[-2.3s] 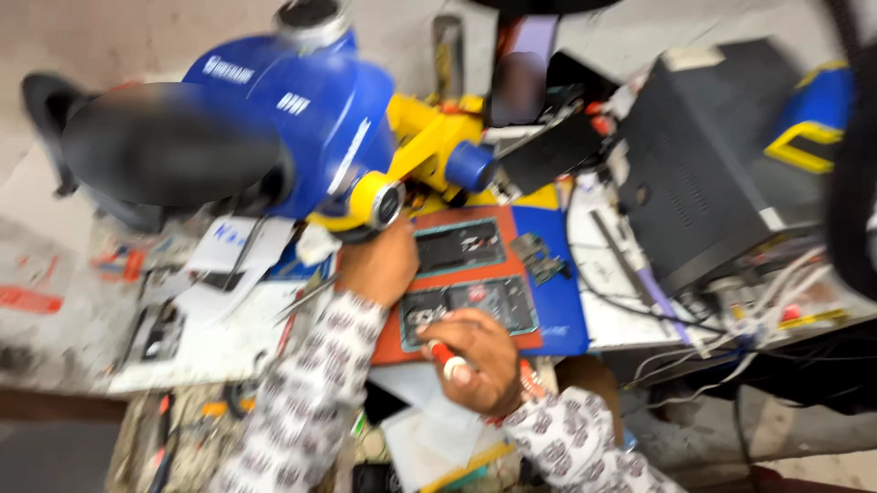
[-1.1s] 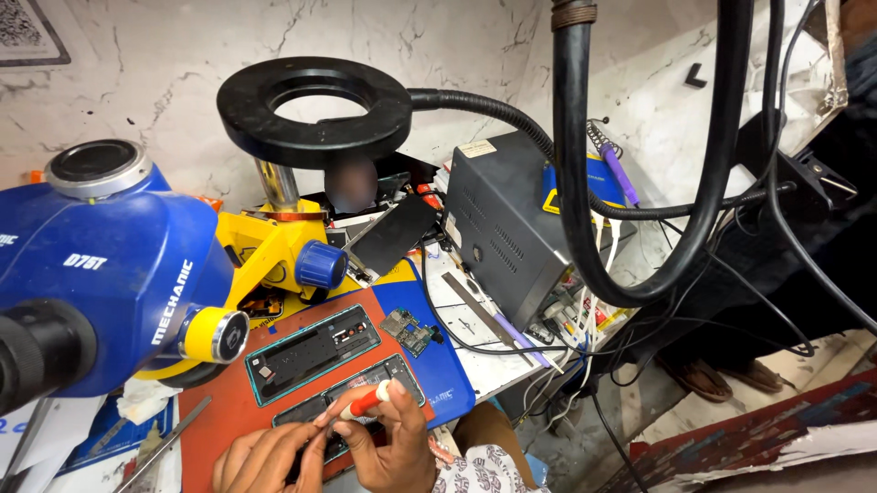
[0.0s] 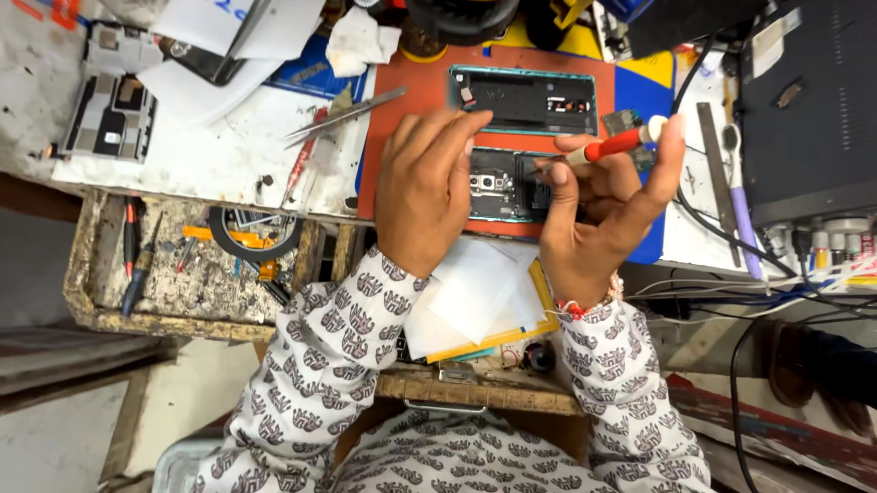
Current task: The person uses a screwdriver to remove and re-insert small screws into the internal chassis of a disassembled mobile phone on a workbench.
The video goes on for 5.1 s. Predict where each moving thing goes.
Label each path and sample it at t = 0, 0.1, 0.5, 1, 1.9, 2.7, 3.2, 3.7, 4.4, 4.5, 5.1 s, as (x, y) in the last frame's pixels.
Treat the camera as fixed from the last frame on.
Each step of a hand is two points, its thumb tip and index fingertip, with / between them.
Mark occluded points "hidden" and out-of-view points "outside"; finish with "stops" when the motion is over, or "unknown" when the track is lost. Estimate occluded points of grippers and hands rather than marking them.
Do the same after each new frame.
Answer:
red and cream precision screwdriver: (611, 145) (603, 142) (578, 140) (560, 145) (577, 179) (559, 176) (560, 171) (568, 164) (564, 165) (561, 172) (645, 204)
left hand: (465, 145)/(482, 116) (469, 142)/(484, 112) (468, 140)/(484, 109) (468, 142)/(484, 108) (476, 145)/(491, 112) (468, 150)/(484, 117) (479, 99)/(479, 89) (484, 54)/(501, 14) (517, 150)/(487, 178) (534, 184)/(509, 194) (531, 217)/(532, 201)
right hand: (564, 163)/(673, 139) (558, 160)/(661, 128) (541, 162)/(631, 115) (540, 166)/(595, 126) (542, 185)/(618, 156) (545, 190)/(590, 158) (532, 182)/(592, 148) (536, 184)/(613, 138) (531, 193)/(612, 135) (529, 195)/(606, 147) (580, 204)/(728, 213)

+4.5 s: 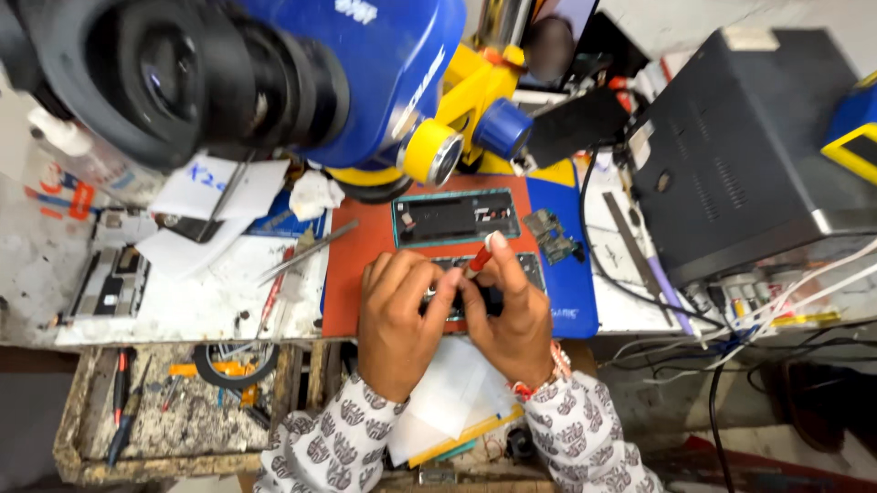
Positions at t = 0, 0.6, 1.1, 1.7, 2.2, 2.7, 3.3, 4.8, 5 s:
red and cream precision screwdriver: (480, 259) (544, 273) (549, 267) (540, 269) (506, 249) (472, 244) hidden (455, 284) (465, 276)
left hand: (456, 273)/(439, 283) (463, 297)/(460, 285) (462, 300)/(453, 291) (462, 296)/(455, 289) (407, 254)/(409, 254) (406, 253)/(408, 258) (408, 256)/(410, 260) (418, 219)/(415, 213) (423, 219)/(421, 205)
right hand: (464, 279)/(502, 237) (503, 280)/(597, 270) (504, 273)/(611, 258) (502, 269)/(594, 260) (484, 262)/(546, 239) (461, 265)/(493, 228) (446, 273)/(470, 235) (451, 281)/(473, 262) (455, 284)/(481, 262)

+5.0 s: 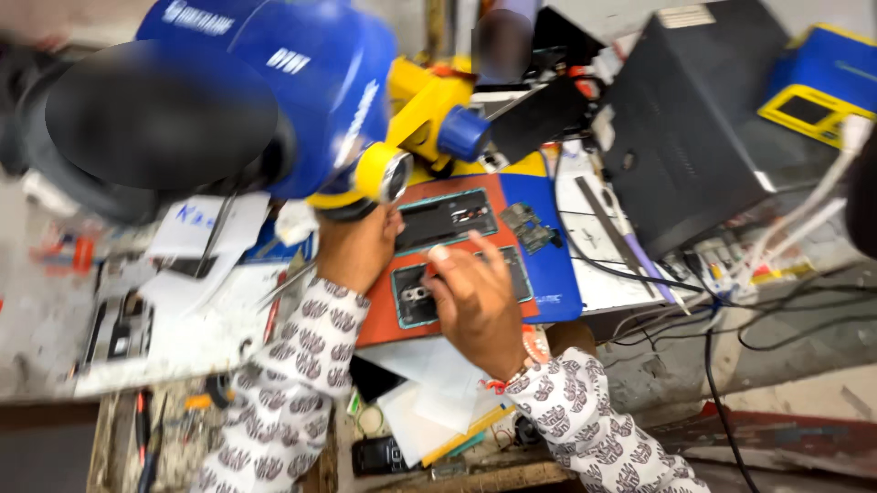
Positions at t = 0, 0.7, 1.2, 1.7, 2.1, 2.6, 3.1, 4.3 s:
red and cream precision screwdriver: (432, 271) (434, 283) (430, 264) (490, 259) (505, 253) (509, 249) (460, 256) (393, 260)
left hand: (397, 223)/(393, 211) (415, 211)/(402, 209) (396, 251)/(392, 252) (428, 296)/(423, 288) (437, 307)/(428, 302) (435, 304)/(428, 300) (364, 285)/(357, 260) (363, 300)/(365, 254)
right hand: (427, 280)/(440, 256) (434, 288)/(441, 264) (424, 282)/(441, 237) (462, 281)/(527, 232) (474, 277)/(547, 220) (474, 273)/(550, 219) (442, 275)/(484, 238) (390, 275)/(395, 237)

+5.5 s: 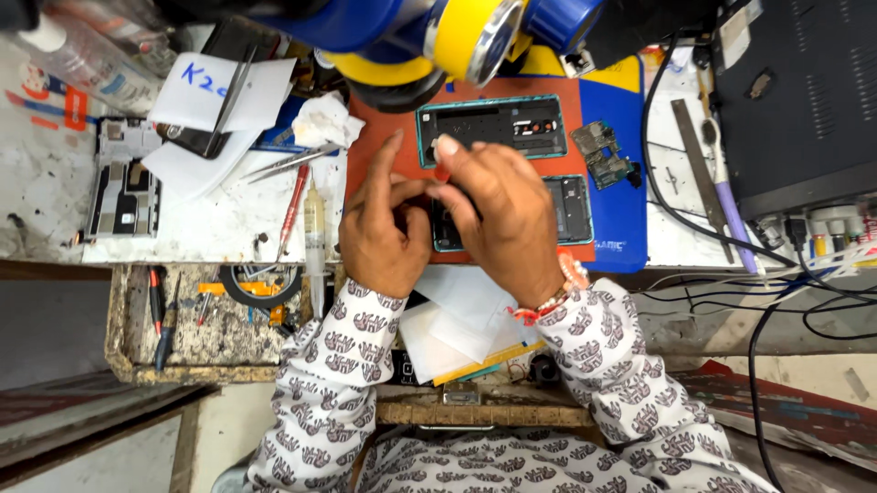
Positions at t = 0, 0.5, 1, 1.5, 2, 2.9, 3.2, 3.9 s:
red and cream precision screwdriver: (443, 167) (441, 168) (547, 160) (519, 149) (534, 149) (561, 147) (568, 145) (565, 166)
left hand: (409, 203)/(392, 132) (407, 202)/(393, 133) (403, 199)/(398, 135) (416, 195)/(408, 135) (475, 138)/(472, 101) (478, 116)/(460, 115) (474, 139)/(467, 125) (475, 185)/(473, 174)
right hand: (436, 187)/(448, 140) (431, 189)/(448, 144) (527, 157)/(583, 152) (512, 151)/(519, 144) (526, 148)/(538, 143) (555, 145)/(581, 126) (564, 147)/(605, 122) (562, 167)/(629, 116)

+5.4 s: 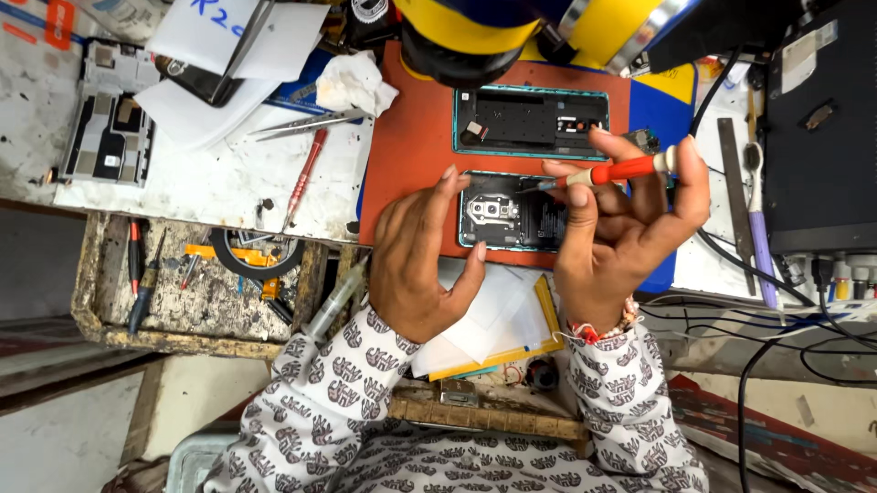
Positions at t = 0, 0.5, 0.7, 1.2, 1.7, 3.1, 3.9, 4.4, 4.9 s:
red and cream precision screwdriver: (610, 173) (578, 161) (570, 153) (545, 155) (547, 153) (548, 145) (546, 149) (648, 159) (657, 163)
translucent flux syringe: (337, 299) (337, 299) (337, 299) (337, 299) (337, 299) (355, 157) (339, 170) stops
left hand: (475, 246)/(446, 169) (471, 260)/(443, 194) (524, 333)/(523, 329) (560, 393)/(568, 391) (542, 447)/(542, 447) (358, 180)/(328, 174) (473, 200)/(465, 150) (480, 112)/(472, 97) (476, 118)/(470, 105)
right hand: (582, 182)/(680, 155) (555, 175)/(632, 145) (544, 163)/(617, 127) (530, 170)/(584, 130) (531, 159)/(579, 128) (530, 161)/(585, 112) (531, 164)/(586, 118) (608, 165)/(723, 155) (618, 172)/(736, 156)

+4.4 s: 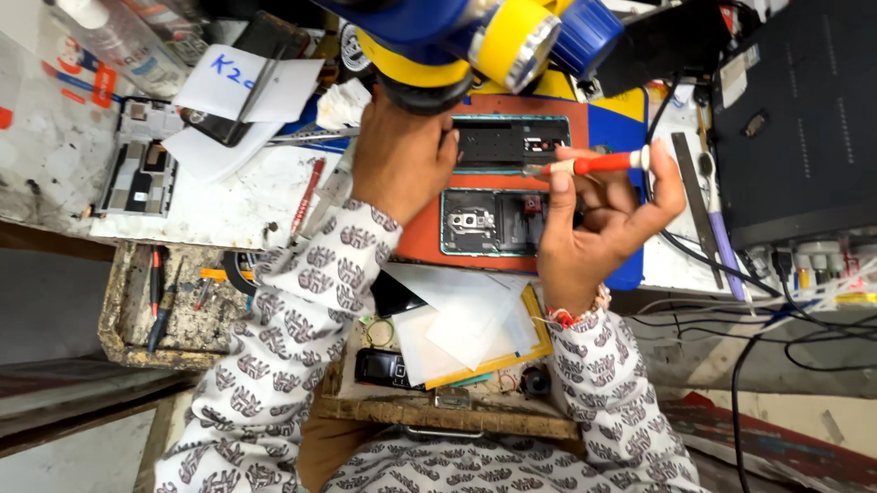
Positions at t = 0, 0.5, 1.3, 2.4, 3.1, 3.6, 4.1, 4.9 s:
red and cream precision screwdriver: (592, 164) (599, 167) (599, 279) (541, 291) (528, 283) (529, 270) (516, 259) (535, 236)
left hand: (453, 136)/(445, 124) (452, 143)/(445, 132) (485, 299)/(487, 283) (477, 296)/(478, 279) (463, 295)/(472, 284) (472, 293)/(468, 279) (478, 264)/(474, 244) (480, 278)/(469, 251)
right hand: (561, 172)/(649, 156) (569, 178)/(661, 157) (570, 278)/(685, 271) (524, 282)/(576, 286) (512, 287)/(559, 268) (509, 287)/(561, 258) (501, 264)/(547, 247) (518, 247)/(575, 219)

